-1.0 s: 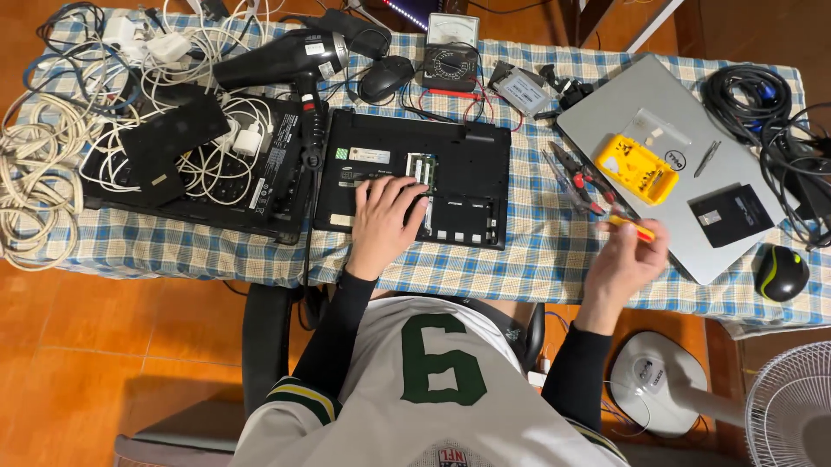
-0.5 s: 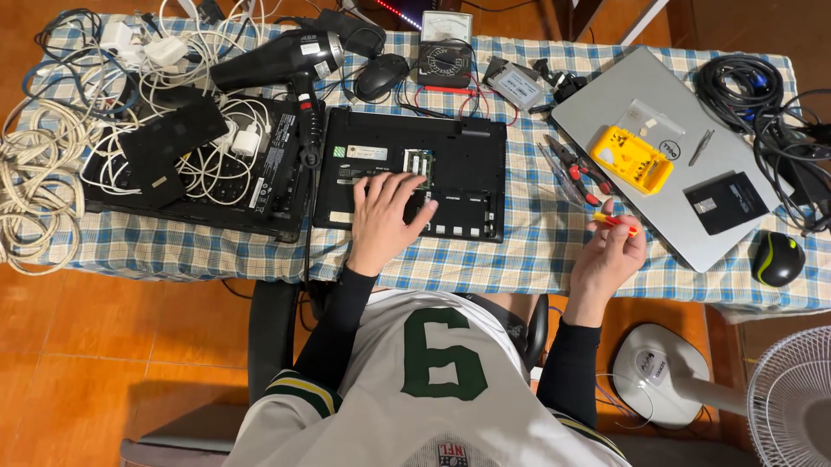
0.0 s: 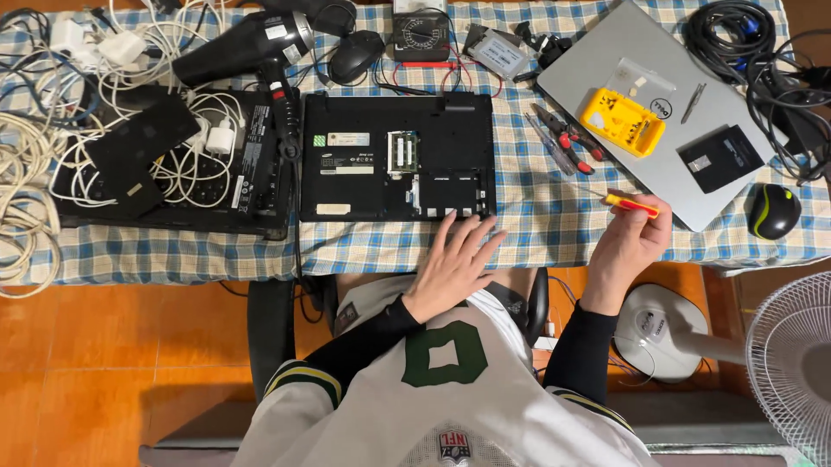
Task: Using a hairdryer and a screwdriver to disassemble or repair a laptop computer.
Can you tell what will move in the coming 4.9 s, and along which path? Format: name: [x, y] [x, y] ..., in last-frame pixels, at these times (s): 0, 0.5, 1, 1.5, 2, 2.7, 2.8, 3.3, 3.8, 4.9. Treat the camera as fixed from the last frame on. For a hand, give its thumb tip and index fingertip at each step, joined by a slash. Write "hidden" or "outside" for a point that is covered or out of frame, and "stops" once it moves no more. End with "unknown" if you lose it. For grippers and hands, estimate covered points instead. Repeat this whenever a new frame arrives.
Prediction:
red and yellow screwdriver: [613, 200] [598, 212] [565, 204] [542, 204] [530, 214] [530, 216] [531, 215] [533, 201] [528, 197] [532, 209]
left hand: [499, 279]/[500, 232] [490, 269]/[507, 239] [491, 265]/[508, 240] [490, 269]/[507, 243] [491, 274]/[507, 247] [499, 272]/[510, 248] [500, 272]/[511, 248] [501, 268]/[513, 242] [504, 267]/[517, 242] [500, 282]/[511, 257]
right hand: [643, 209]/[639, 199] [620, 217]/[626, 197] [581, 207]/[588, 184] [548, 206]/[557, 174] [529, 220]/[534, 195] [525, 226]/[542, 205] [528, 221]/[544, 205] [526, 207]/[542, 192] [526, 203]/[543, 179] [530, 205]/[545, 192]

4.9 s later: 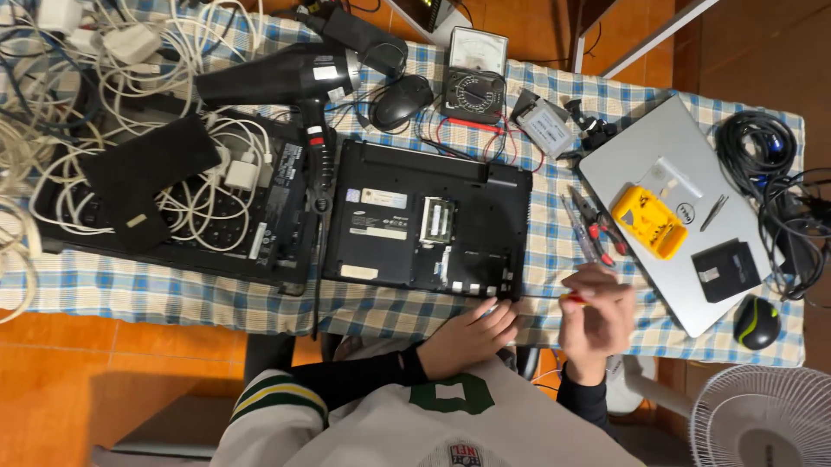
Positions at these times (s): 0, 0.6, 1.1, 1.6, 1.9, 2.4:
red and yellow screwdriver: [562, 300] [584, 300] [543, 313] [534, 318] [533, 308] [531, 319]
left hand: [498, 341]/[515, 320] [506, 351]/[529, 329] [484, 343]/[513, 320] [473, 340]/[500, 320] [472, 333]/[501, 314] [471, 334]/[500, 312]
right hand: [561, 294]/[579, 285] [591, 310]/[611, 300] [553, 308]/[565, 314] [542, 316]/[555, 318] [541, 304]/[550, 301] [527, 316]/[542, 314]

